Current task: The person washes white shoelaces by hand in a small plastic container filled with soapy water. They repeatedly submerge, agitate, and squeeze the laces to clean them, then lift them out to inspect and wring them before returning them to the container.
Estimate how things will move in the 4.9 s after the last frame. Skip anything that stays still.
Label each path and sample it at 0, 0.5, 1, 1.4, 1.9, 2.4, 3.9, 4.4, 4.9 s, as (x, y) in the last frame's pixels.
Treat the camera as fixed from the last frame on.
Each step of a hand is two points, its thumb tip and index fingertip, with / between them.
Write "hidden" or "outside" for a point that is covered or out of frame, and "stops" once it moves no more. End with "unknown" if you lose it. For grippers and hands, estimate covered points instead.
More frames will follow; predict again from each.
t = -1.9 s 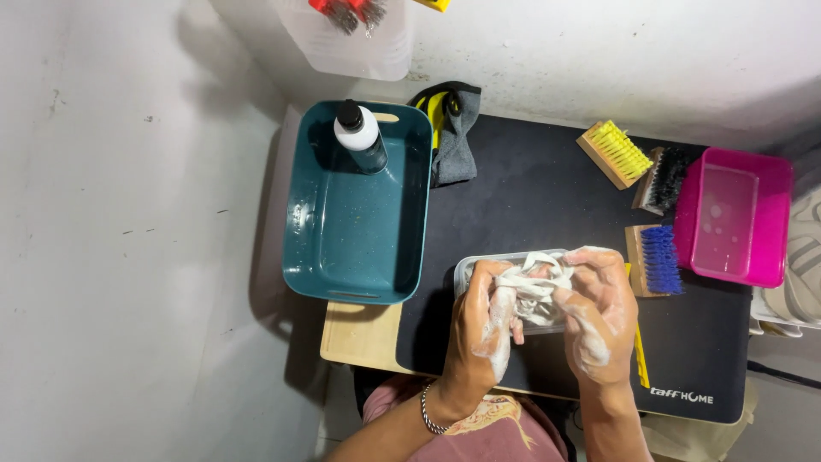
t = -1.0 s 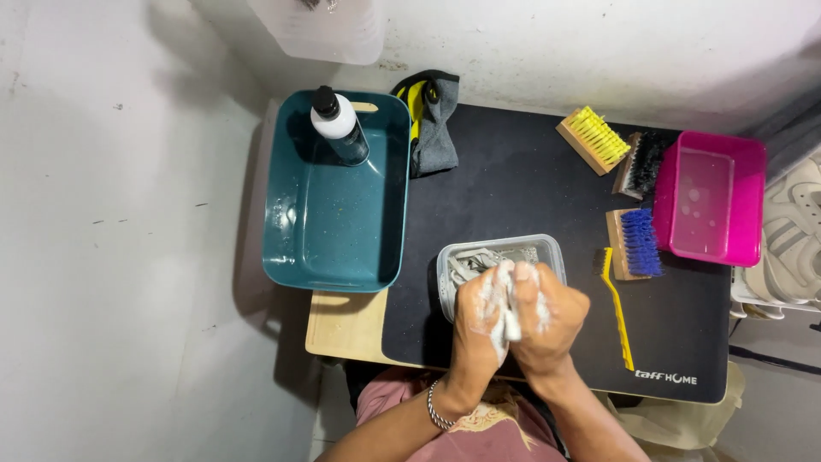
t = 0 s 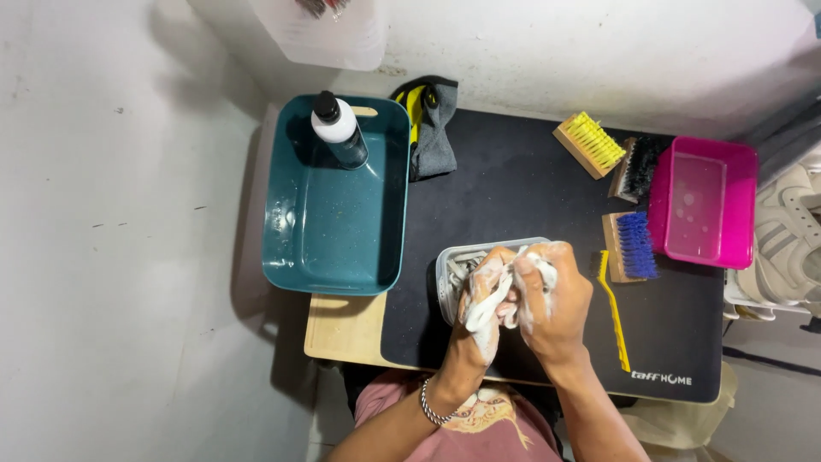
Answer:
white soapy shoelace bundle: (500, 293) (526, 287) (508, 311) (509, 303) (505, 302) (494, 282) (502, 262) (534, 250) (531, 264)
left hand: (503, 285)/(510, 259) (524, 289)/(529, 259) (522, 291)/(492, 250) (521, 286)/(504, 264) (510, 249)/(495, 289) (501, 261)/(492, 281) (505, 270)/(491, 246) (485, 254)/(492, 236) (515, 262)/(510, 254)
right hand: (529, 258)/(529, 266) (572, 242)/(547, 268) (538, 270)/(540, 313) (532, 282)/(535, 328) (526, 254)/(537, 300) (507, 271)/(522, 316) (494, 292)/(494, 233) (542, 240)/(542, 219) (544, 256)/(526, 245)

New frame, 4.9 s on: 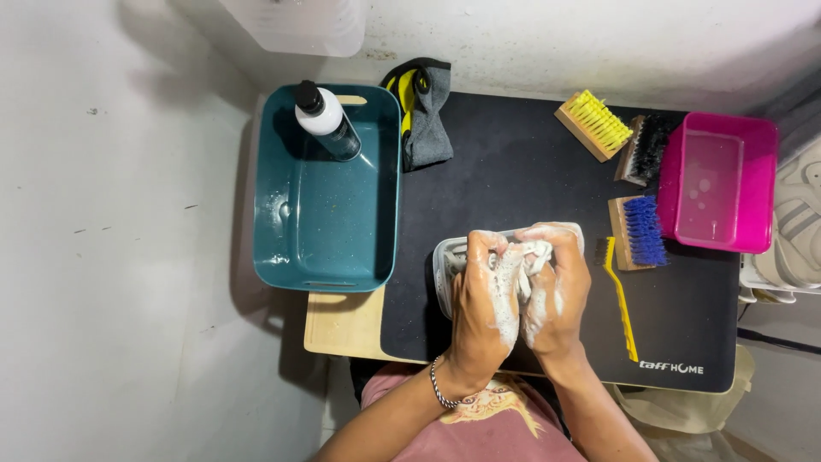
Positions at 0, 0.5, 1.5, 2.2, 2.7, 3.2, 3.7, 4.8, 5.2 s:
white soapy shoelace bundle: (526, 263) (526, 269) (535, 284) (500, 271) (535, 279) (520, 247) (539, 257) (516, 244) (516, 270)
left hand: (509, 261)/(504, 253) (507, 257)/(507, 253) (530, 274)/(527, 292) (505, 264)/(486, 236) (536, 286)/(530, 275) (484, 249)/(486, 254) (481, 240)/(485, 234) (512, 269)/(496, 242) (504, 286)/(495, 260)
right hand: (539, 255)/(522, 242) (545, 267)/(544, 257) (549, 235)/(553, 286) (514, 274)/(526, 321) (552, 246)/(554, 299) (553, 249)/(525, 225) (561, 235)/(548, 234) (512, 266)/(527, 225) (524, 256)/(520, 251)

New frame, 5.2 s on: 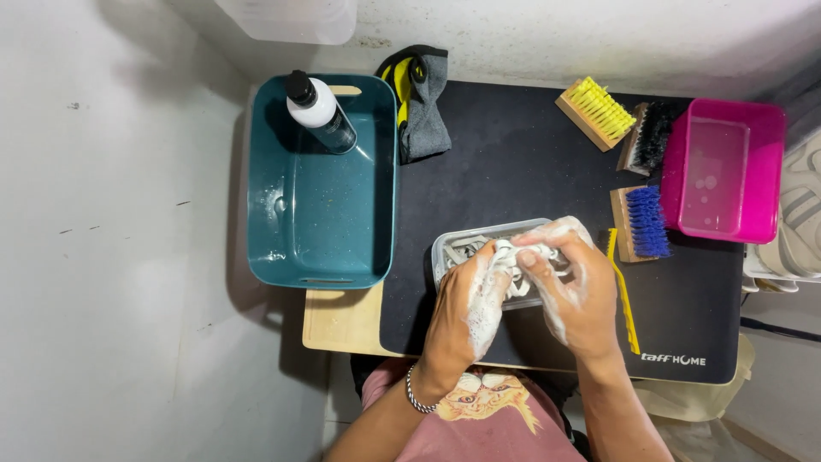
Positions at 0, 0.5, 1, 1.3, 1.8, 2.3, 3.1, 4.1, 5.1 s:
white soapy shoelace bundle: (516, 264) (513, 252) (525, 277) (518, 277) (515, 271) (514, 249) (549, 261) (494, 234) (516, 259)
left hand: (503, 281)/(494, 255) (482, 240)/(494, 239) (491, 259)/(488, 236) (509, 254)/(509, 273) (491, 277)/(492, 242) (503, 237)/(508, 232) (537, 274)/(533, 291) (452, 204)/(467, 234) (514, 250)/(513, 257)
right hand: (523, 250)/(519, 246) (533, 245)/(545, 249) (531, 235)/(540, 285) (524, 230)/(535, 275) (531, 224)/(530, 241) (537, 229)/(539, 248) (576, 228)/(568, 272) (510, 269)/(521, 230) (528, 225)/(531, 265)

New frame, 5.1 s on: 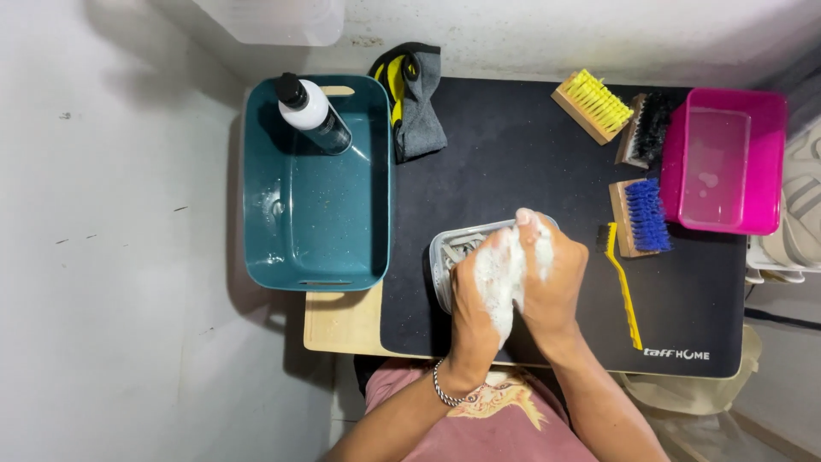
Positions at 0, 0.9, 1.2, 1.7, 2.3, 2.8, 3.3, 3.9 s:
white soapy shoelace bundle: (513, 259) (494, 262) (513, 246) (527, 244) (515, 236) (506, 267) (508, 269) (530, 265)
left hand: (510, 250)/(510, 257) (493, 233)/(492, 241) (511, 233)/(503, 259) (503, 238)/(524, 234) (522, 245)/(500, 220) (494, 234)/(501, 255) (502, 255)/(495, 257) (515, 275)/(503, 234)
right hand: (524, 225)/(529, 265) (507, 244)/(512, 286) (541, 198)/(523, 216) (493, 254)/(514, 222) (527, 235)/(526, 244) (509, 248)/(512, 277) (517, 244)/(531, 286) (537, 207)/(554, 251)

